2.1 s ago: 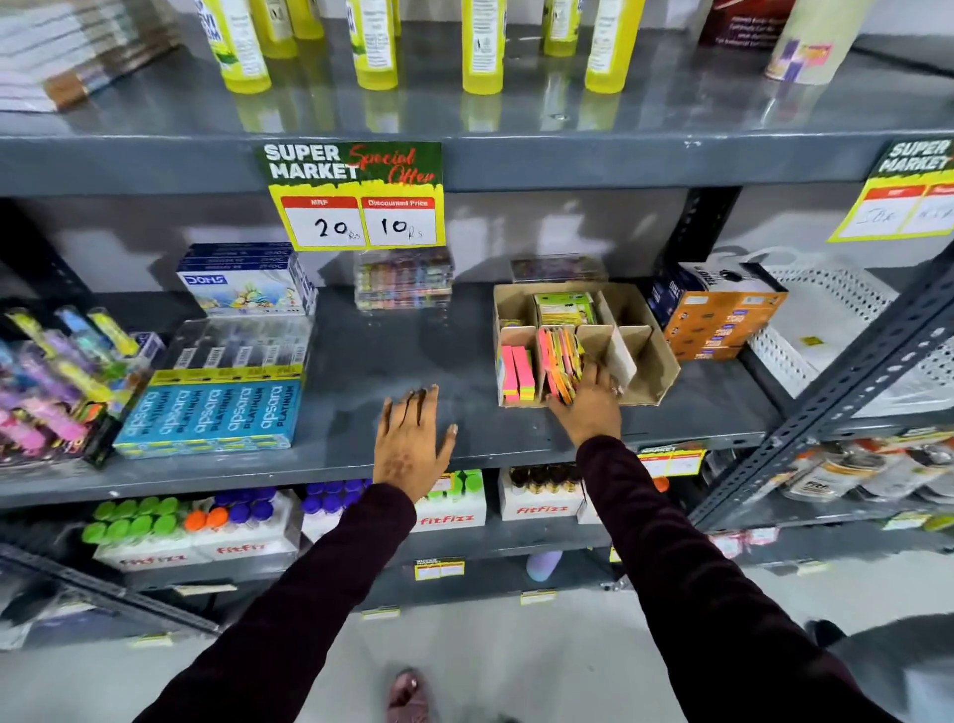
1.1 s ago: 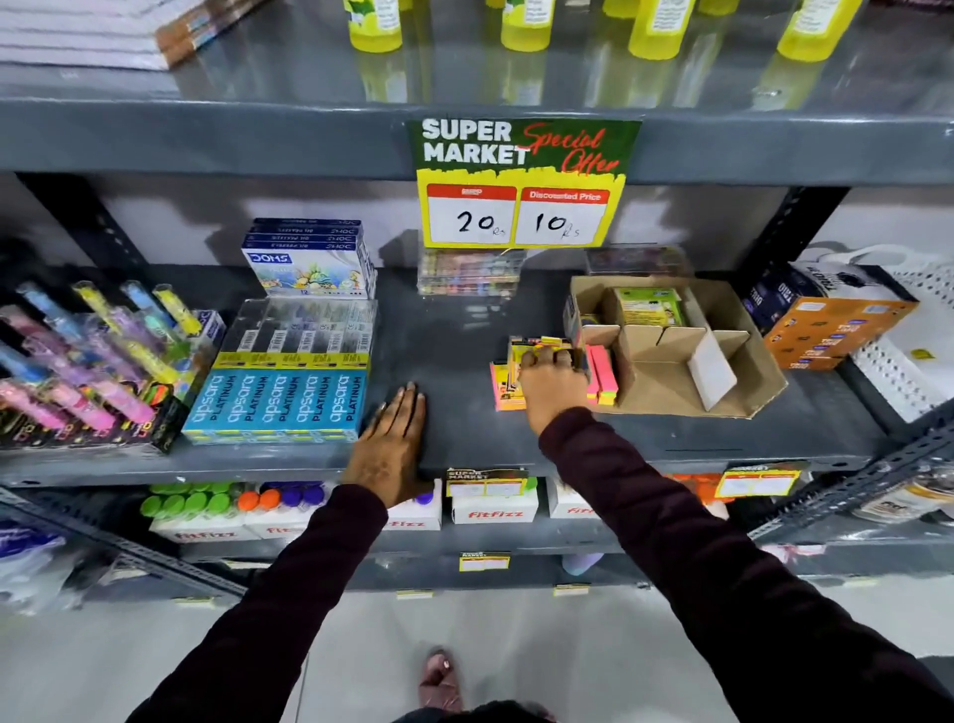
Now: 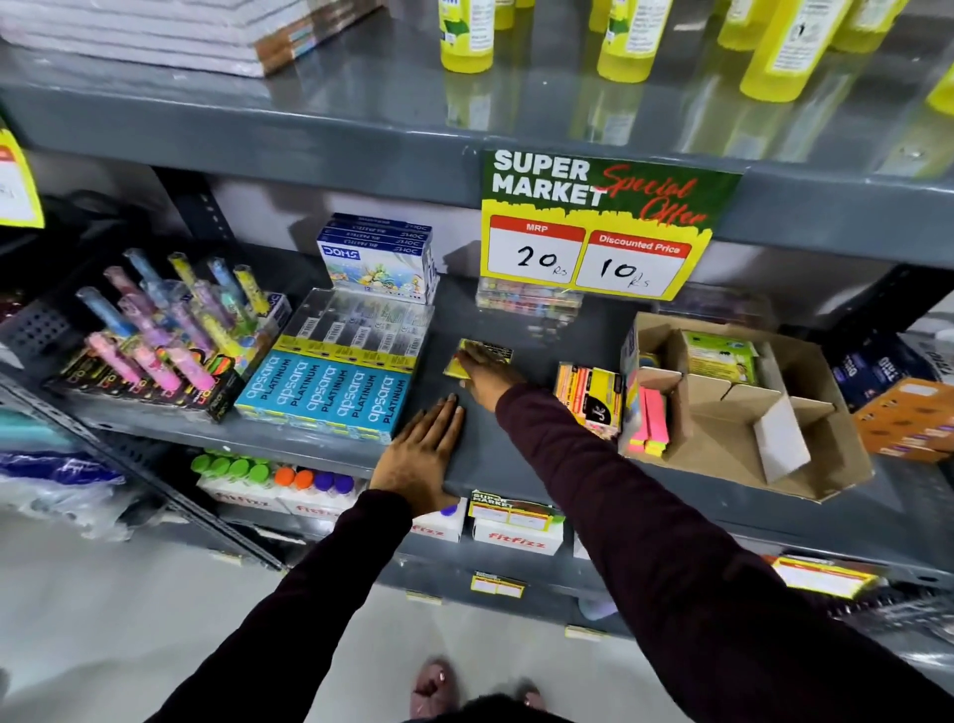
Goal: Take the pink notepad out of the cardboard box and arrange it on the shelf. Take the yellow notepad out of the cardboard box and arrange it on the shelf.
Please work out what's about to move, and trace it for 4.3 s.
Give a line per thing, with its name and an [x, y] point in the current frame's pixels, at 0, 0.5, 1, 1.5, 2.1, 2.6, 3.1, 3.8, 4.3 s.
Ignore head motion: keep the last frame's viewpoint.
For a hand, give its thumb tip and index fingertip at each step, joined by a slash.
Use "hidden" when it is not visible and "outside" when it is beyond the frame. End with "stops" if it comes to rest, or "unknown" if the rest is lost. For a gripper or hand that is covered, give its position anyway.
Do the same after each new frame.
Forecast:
pink notepad stack: hidden hidden hidden [581, 410] [574, 400] [507, 381] [490, 430] [502, 434] [502, 434]
orange notepad stack: [589, 397] [572, 390] [558, 312] [555, 353] stops
right hand: [471, 380]/[463, 349] [577, 401]/[581, 361] [582, 307]/[582, 299] [569, 387]/[584, 364] [558, 379]/[566, 367] [504, 367]/[498, 362] [499, 461]/[491, 446] [535, 400]/[570, 372] [496, 342]/[479, 326]

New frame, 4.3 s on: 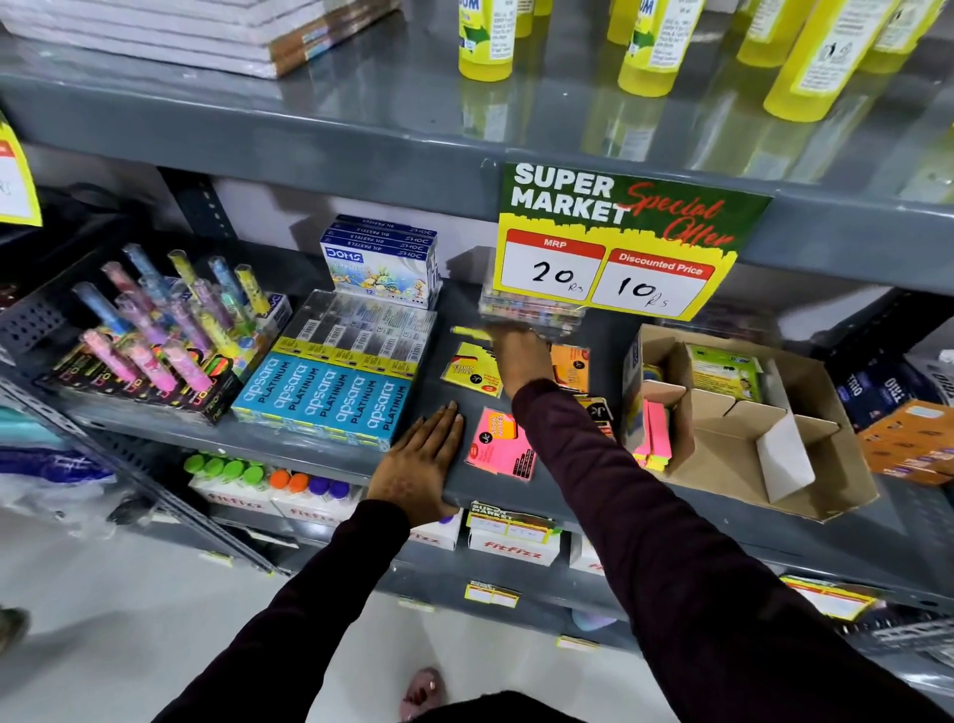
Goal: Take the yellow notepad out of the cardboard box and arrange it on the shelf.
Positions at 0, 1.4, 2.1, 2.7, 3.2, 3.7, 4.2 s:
right hand: [499, 350]/[483, 333] [581, 430]/[578, 381] [577, 384]/[576, 363] [577, 379]/[559, 357] [570, 428]/[572, 382] [550, 385]/[549, 373] [511, 479]/[514, 455]

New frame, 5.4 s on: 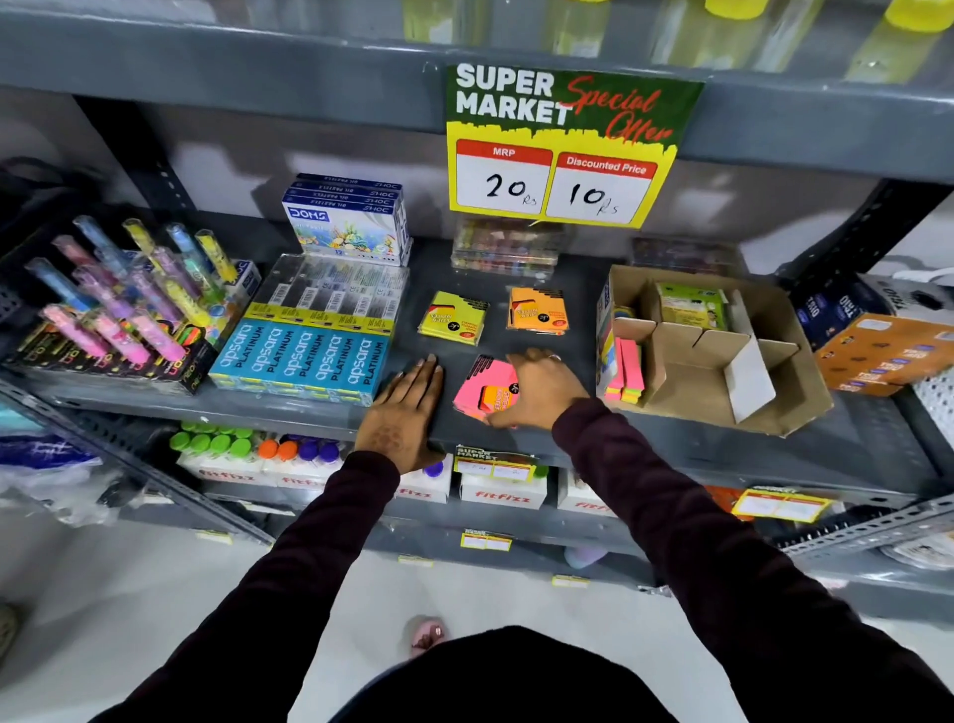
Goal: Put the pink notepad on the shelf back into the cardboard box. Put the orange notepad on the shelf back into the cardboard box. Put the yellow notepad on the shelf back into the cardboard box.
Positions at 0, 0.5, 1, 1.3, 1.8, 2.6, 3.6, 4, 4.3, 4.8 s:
pink notepad stack: [489, 389] [697, 351] [687, 381] [681, 383] [681, 383] [681, 383] hidden hidden hidden hidden
yellow notepad stack: [453, 318] [453, 318] [453, 318] [453, 318] [453, 318] [453, 318] [453, 318] [479, 325] [608, 307] [691, 369]
orange notepad stack: [537, 310] [537, 310] [537, 310] [537, 310] [531, 304] [693, 356] [682, 379] stops
left hand: [442, 472]/[431, 377] [447, 464]/[432, 375] [442, 468]/[432, 375] [438, 470]/[434, 375] [449, 458]/[434, 377] [443, 469]/[434, 376] [451, 452]/[432, 378] [449, 459]/[434, 378] [436, 473]/[432, 379] [445, 469]/[433, 376]
right hand: [489, 414]/[513, 360] [669, 352]/[694, 385] [674, 350]/[711, 365] [544, 313]/[579, 311] [504, 325]/[562, 301] [666, 371]/[718, 374] [460, 354]/[485, 294] [485, 351]/[512, 314] [595, 337]/[645, 326] [681, 372]/[734, 385]

